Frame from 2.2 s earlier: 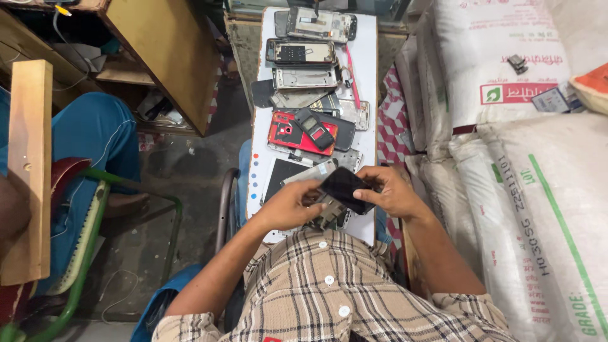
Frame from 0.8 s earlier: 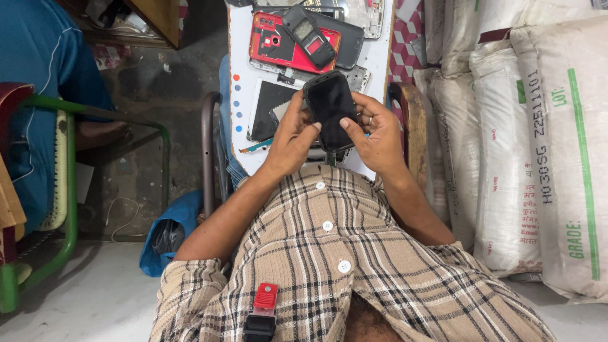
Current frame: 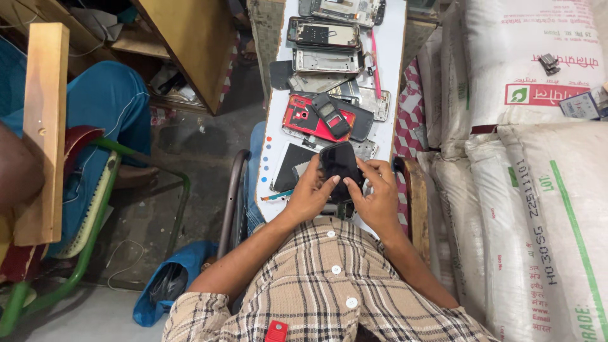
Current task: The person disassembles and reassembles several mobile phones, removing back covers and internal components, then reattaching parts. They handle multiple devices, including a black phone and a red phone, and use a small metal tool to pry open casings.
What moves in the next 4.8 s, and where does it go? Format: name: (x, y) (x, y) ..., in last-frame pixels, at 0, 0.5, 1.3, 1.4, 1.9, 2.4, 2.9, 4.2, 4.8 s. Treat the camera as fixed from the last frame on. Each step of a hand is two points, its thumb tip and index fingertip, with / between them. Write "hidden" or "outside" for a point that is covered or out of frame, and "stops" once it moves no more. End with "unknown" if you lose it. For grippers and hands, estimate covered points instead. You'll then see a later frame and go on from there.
black phone screen panel: (341, 171) (338, 170) (332, 162) (333, 163) (333, 167) (336, 168) (334, 169) (331, 176) (336, 175)
left hand: (337, 178)/(331, 153) (334, 171)/(330, 149) (328, 164)/(326, 147) (326, 162)/(326, 148) (323, 164)/(327, 155) (329, 166)/(330, 156) (327, 166)/(331, 154) (334, 175)/(327, 151) (340, 180)/(326, 147)
right hand: (346, 181)/(356, 157) (351, 175)/(358, 150) (356, 178)/(356, 162) (356, 180)/(356, 163) (355, 182)/(355, 165) (346, 189)/(346, 171) (346, 190)/(345, 175) (333, 202)/(343, 182) (345, 208)/(343, 177)

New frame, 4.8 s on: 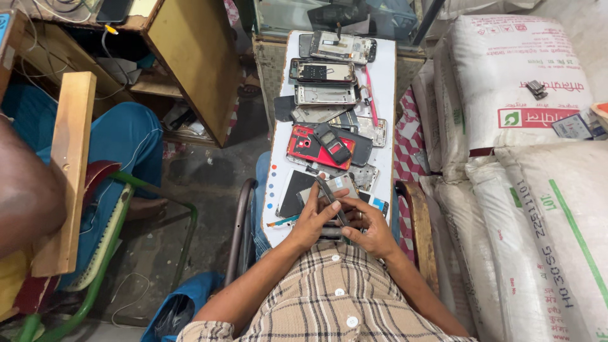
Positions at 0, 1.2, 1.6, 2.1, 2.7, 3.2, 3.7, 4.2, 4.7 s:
black phone screen panel: (333, 201) (340, 201) (333, 198) (329, 203) (343, 199) (337, 198) (339, 198) (346, 208) (367, 204)
left hand: (337, 206)/(323, 176) (342, 203)/(332, 185) (343, 205)/(326, 174) (332, 198)/(325, 181) (330, 202)/(333, 186) (326, 204)/(327, 194) (335, 210)/(335, 198) (344, 220)/(342, 210) (410, 329)/(416, 302)
right hand: (343, 233)/(340, 203) (352, 222)/(342, 195) (344, 228)/(341, 198) (330, 233)/(336, 199) (354, 218)/(351, 192) (344, 226)/(349, 194) (348, 223)/(349, 204) (359, 224)/(356, 207) (374, 210)/(367, 197)

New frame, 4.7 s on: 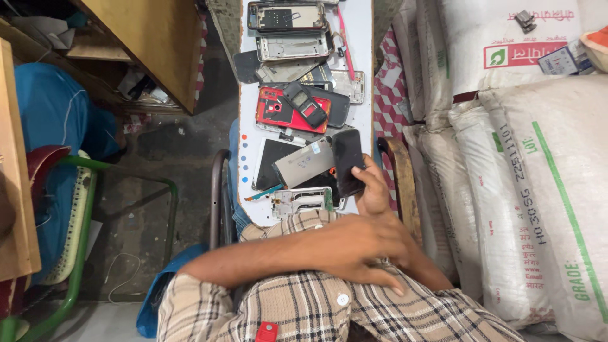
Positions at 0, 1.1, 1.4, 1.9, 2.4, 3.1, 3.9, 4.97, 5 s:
black phone screen panel: (349, 162) (330, 168) (327, 167) stops
left hand: (395, 291)/(401, 263) (367, 275)/(371, 280) (397, 295)/(421, 289) (416, 296)/(425, 282) (382, 289)/(400, 294) outside outside outside outside
right hand: (356, 169)/(348, 155) (338, 174)/(333, 160) (336, 172)/(331, 160) stops

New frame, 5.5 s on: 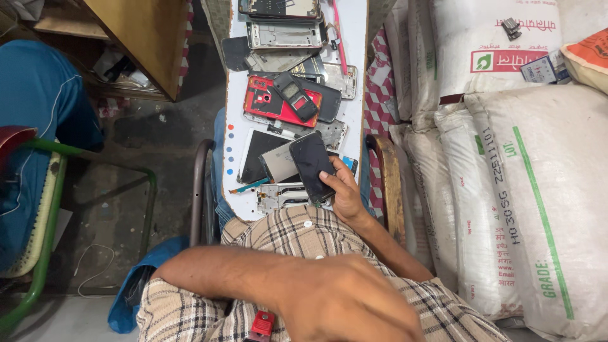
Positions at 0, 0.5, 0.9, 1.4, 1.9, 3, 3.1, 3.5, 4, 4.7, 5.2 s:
black phone screen panel: (314, 166) (313, 166) (314, 163) (317, 163) (308, 173) (291, 160) (291, 160) (270, 154) (185, 163) (233, 165) (241, 164)
orange rubber band: hidden hidden hidden hidden hidden hidden hidden hidden (325, 169) (325, 166) (345, 223)
left hand: outside outside/(402, 341) (345, 235)/(362, 224) (322, 254)/(325, 232) (304, 181)/(296, 176) (296, 170)/(297, 166) (295, 171)/(297, 166) (273, 163)/(271, 147) (185, 168)/(188, 158) (240, 171)/(237, 163) (245, 162)/(243, 150)
right hand: (323, 173)/(318, 160) (323, 174)/(319, 161) (323, 170)/(320, 157) (327, 170)/(323, 152) (320, 178)/(312, 164) (309, 180)/(304, 172) (308, 181)/(304, 172) (309, 187)/(307, 168) (358, 173)/(360, 168) (319, 173)/(331, 165) (344, 221)/(344, 218)

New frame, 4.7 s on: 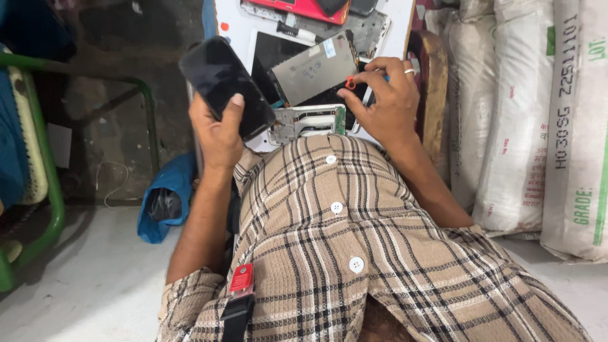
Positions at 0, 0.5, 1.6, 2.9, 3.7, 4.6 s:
black phone screen panel: (227, 88) (238, 88) (306, 98) (349, 133) (290, 75) (327, 144)
dark grey phone body: hidden hidden hidden (350, 138) hidden (328, 147)
orange rubber band: (350, 83) (374, 160) (326, 115) (341, 127) (351, 58) (331, 128)
left hand: (237, 97)/(233, 86) (243, 85)/(237, 66) (327, 126)/(326, 113) (337, 150)/(339, 132) (291, 82)/(290, 59) (323, 162)/(328, 143)
right hand: (341, 93)/(358, 82) (375, 158)/(374, 155) (336, 115)/(335, 112) (349, 146)/(339, 107) (444, 114)/(444, 77) (334, 142)/(329, 123)

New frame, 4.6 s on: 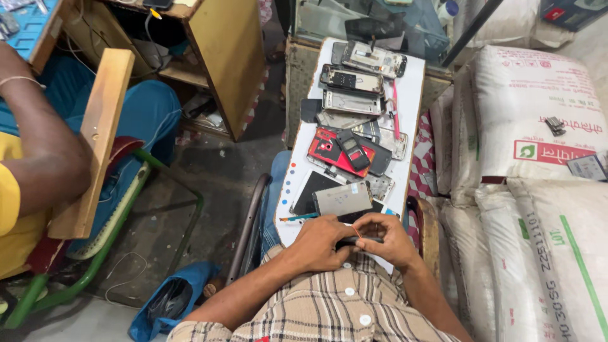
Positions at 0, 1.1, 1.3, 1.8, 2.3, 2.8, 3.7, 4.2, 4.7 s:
dark grey phone body: (353, 244) (326, 182) (324, 175) (314, 189) (327, 204) (337, 207) (342, 224) (346, 223) (350, 224)
orange rubber band: (357, 233) (330, 176) (327, 170) (318, 177) (329, 194) (341, 196) (348, 212) (352, 209) (356, 211)
left hand: (350, 251)/(356, 238) (315, 174)/(342, 173) (305, 169)/(337, 169) (301, 170)/(331, 173) (307, 184)/(339, 194) (322, 181)/(352, 202) (332, 197)/(360, 216) (333, 196)/(362, 217) (350, 215)/(361, 213)
right hand: (358, 244)/(356, 230) (367, 217)/(366, 206) (357, 224)/(355, 216) (346, 226)/(344, 217) (368, 213)/(367, 200) (354, 205)/(361, 185) (369, 210)/(370, 205) (368, 214)/(368, 195) (370, 214)/(371, 196)

